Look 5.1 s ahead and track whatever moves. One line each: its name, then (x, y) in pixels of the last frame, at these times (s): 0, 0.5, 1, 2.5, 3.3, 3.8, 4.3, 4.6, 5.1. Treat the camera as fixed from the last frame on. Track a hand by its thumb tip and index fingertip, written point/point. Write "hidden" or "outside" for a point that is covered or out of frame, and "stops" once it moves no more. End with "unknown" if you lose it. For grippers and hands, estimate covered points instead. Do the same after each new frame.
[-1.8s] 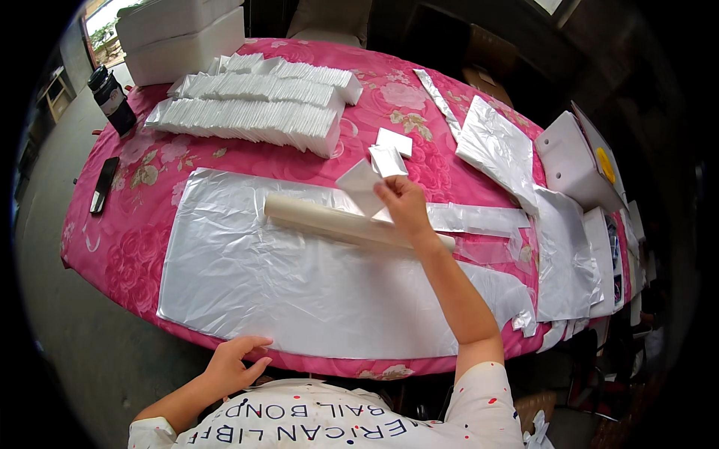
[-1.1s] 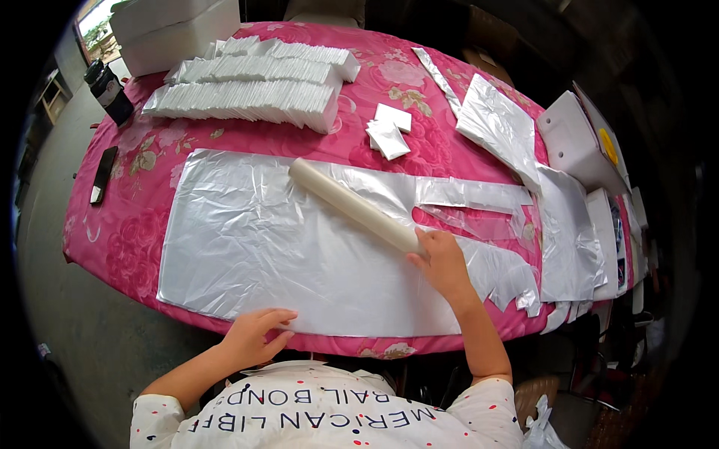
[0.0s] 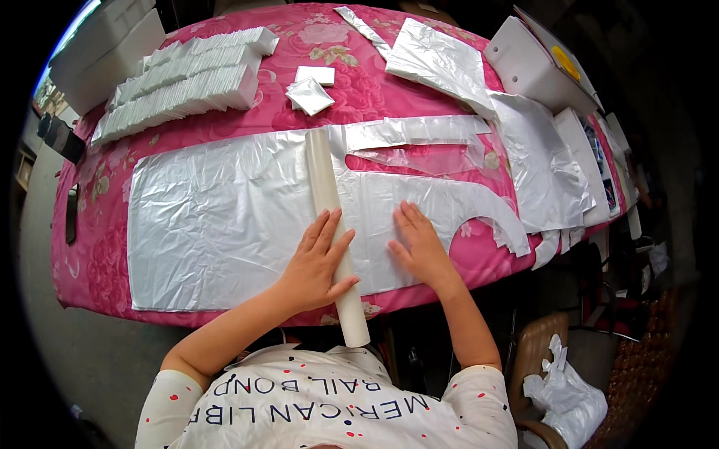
cream plastic tube: (336, 233) (337, 231) (336, 233) (338, 233) (337, 238) (337, 238) (341, 239) (331, 245) (185, 262)
thin white plastic apron: (301, 213) (304, 213) (298, 215) (289, 213) (283, 210) (258, 209) (248, 211) (248, 214) (202, 233)
left hand: (355, 278)/(351, 233) (359, 278)/(354, 234) (348, 261)/(352, 249) (329, 242)/(323, 205) (328, 247)/(322, 208) (337, 241)/(329, 204) (312, 167)/(311, 152) (288, 147)/(300, 149) (111, 283)/(119, 269)
right hand: (394, 243)/(398, 211) (498, 212)/(498, 208) (338, 305)/(339, 289) (328, 160)/(340, 190) (490, 73)/(478, 56) (168, 243)/(164, 220) (360, 240)/(356, 216) (341, 270)/(333, 228) (184, 314)/(168, 298)

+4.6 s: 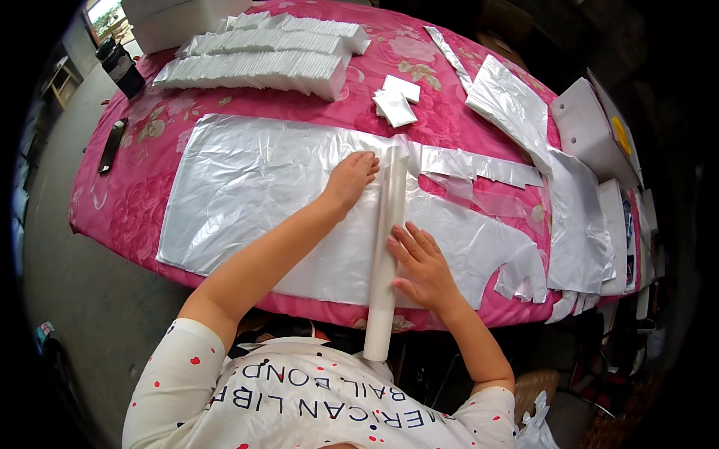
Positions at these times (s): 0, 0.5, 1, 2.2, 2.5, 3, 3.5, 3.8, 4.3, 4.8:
cream plastic tube: (388, 254) (244, 231) (203, 215) (283, 210) (289, 217) (294, 226) (277, 279) (274, 278) (272, 302) (319, 266)
thin white plastic apron: (309, 202) (257, 206) (223, 194) (301, 180) (307, 188) (311, 197) (294, 256) (292, 256) (365, 228) (363, 218)
left hand: (369, 151)/(375, 155) (143, 227)/(156, 215) (197, 295)/(169, 264) (275, 282)/(276, 264) (280, 312)/(285, 278) (263, 272)/(276, 278) (253, 330)/(254, 324) (251, 328)/(258, 324) (228, 351)/(240, 342) (273, 279)/(285, 249)
right hand: (390, 280)/(392, 239) (223, 282)/(209, 261) (177, 218)/(171, 190) (253, 206)/(269, 188) (266, 198)/(283, 184) (273, 208)/(290, 192) (358, 175)/(354, 170) (333, 199)/(337, 201) (443, 155)/(442, 159) (408, 156)/(407, 160)

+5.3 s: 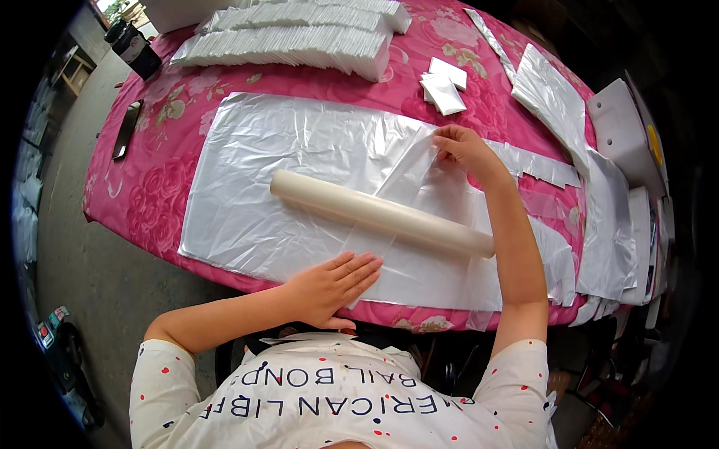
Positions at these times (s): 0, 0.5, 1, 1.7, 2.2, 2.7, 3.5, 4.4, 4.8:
cream plastic tube: (384, 216) (402, 218) (399, 261) (397, 149) stops
thin white plastic apron: (393, 202) (388, 214) (378, 225) (379, 242) (372, 293) (386, 210) (380, 263) (373, 224) (376, 221)
left hand: (358, 327)/(376, 273) (369, 334)/(381, 283) (357, 324)/(388, 289) (349, 322)/(372, 303) (356, 295)/(372, 253) (376, 273)/(380, 224) (354, 275)/(376, 254) (347, 232)/(335, 184) (391, 259)/(384, 202)
right hand: (435, 138)/(434, 135) (429, 240)/(426, 209) (437, 268)/(429, 240) (416, 216)/(390, 194) (397, 273)/(384, 255) (395, 231)/(398, 239) (397, 256)/(387, 246) (384, 223)/(398, 240) (385, 220)/(398, 238)

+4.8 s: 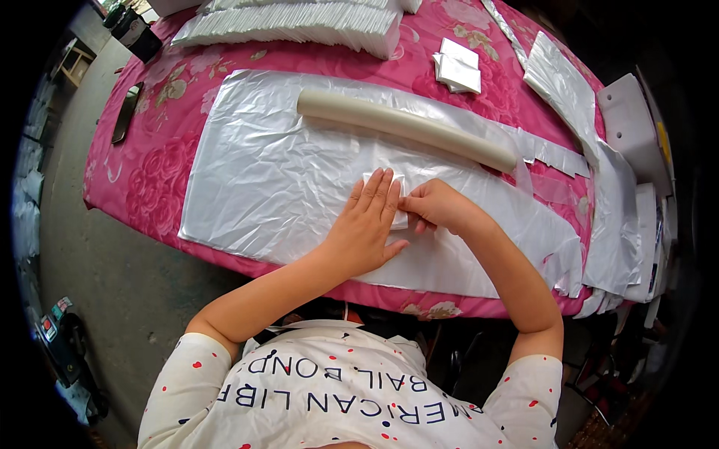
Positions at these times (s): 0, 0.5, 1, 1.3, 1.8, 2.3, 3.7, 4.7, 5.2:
cream plastic tube: (410, 127) (410, 127) (410, 127) (410, 127) (410, 127) (414, 154) (451, 232) stops
thin white plastic apron: (388, 202) (387, 206) (423, 147) (442, 116) (465, 75) (486, 85) stops
thin white plastic apron: (351, 182) (351, 182) (351, 182) (351, 182) (351, 182) (351, 182) (351, 182) (446, 201) (430, 202)
left hand: (401, 242)/(396, 183) (405, 248)/(389, 175) (293, 295)/(305, 293) (276, 302)/(279, 299) (306, 290)/(308, 264) (333, 275)/(340, 241) (453, 276)/(460, 221) (458, 268)/(465, 214) (468, 267)/(469, 248)
right hand: (396, 202)/(409, 220) (409, 231)/(421, 222) (320, 228)/(323, 185) (273, 298)/(257, 269) (475, 86)/(475, 85) (437, 199)/(448, 168) (540, 252)/(555, 232) (568, 259)/(572, 251) (464, 300)/(469, 282)

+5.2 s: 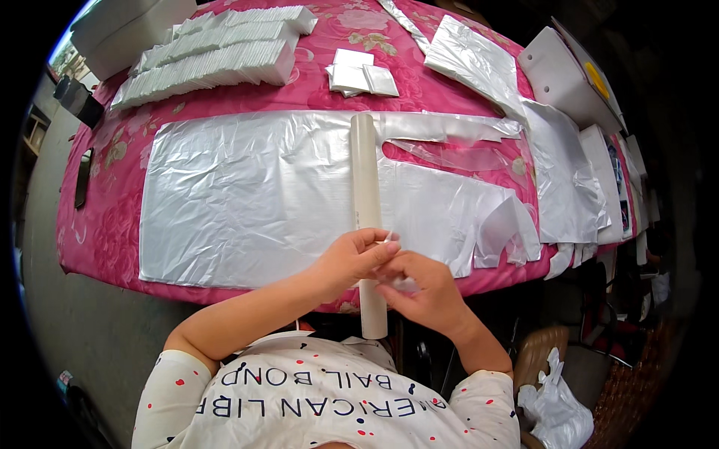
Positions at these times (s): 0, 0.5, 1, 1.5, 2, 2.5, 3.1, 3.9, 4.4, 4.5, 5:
cream plastic tube: (367, 222) (364, 224) (379, 230) (371, 224) (374, 232) (374, 232) (374, 232) (374, 232) (374, 232) (372, 236) (253, 229)
thin white plastic apron: (320, 200) (302, 202) (301, 197) (311, 196) (311, 193) (288, 191) (273, 200) (272, 201) (261, 203) (261, 203) (232, 202)
left hand: (388, 254)/(391, 237) (166, 199)/(167, 178) (358, 238)/(359, 199) unknown
right hand: (388, 286)/(388, 267) (362, 313)/(383, 301) (379, 319)/(391, 310) (375, 140)/(371, 159) (516, 104)/(508, 82) (206, 200)/(209, 158) (267, 158)/(280, 133) (474, 119)/(470, 118) (406, 236)/(412, 201) (387, 258)/(386, 217) (220, 337)/(198, 306)

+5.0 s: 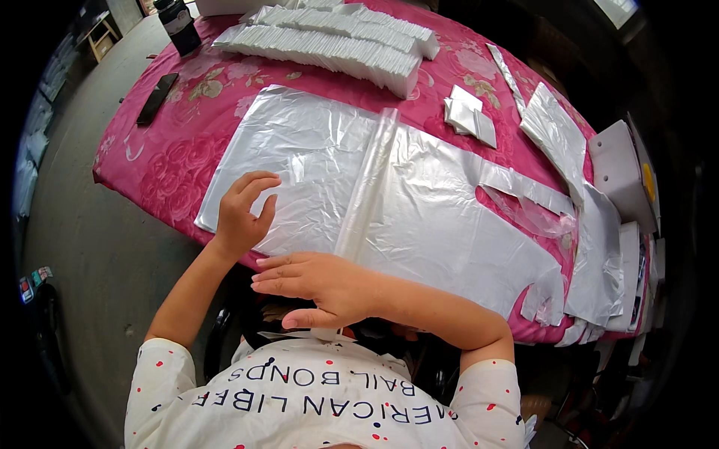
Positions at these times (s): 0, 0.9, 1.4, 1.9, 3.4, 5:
cream plastic tube: (356, 222) (242, 188) (321, 177) (348, 202) (304, 295) (467, 210)
thin white plastic apron: (348, 191) (247, 166) (331, 153) (360, 181) (442, 222) (394, 224)
left hand: (270, 198)/(275, 183) (236, 271)/(229, 241) (311, 278)/(310, 269) (317, 292)/(328, 286) (246, 336)/(258, 326) (354, 322)/(390, 282)
right hand: (289, 316)/(268, 277) (232, 150)/(258, 121) (311, 138)/(317, 130) (351, 162)/(350, 154) (502, 175)/(500, 179) (480, 241)/(486, 213)

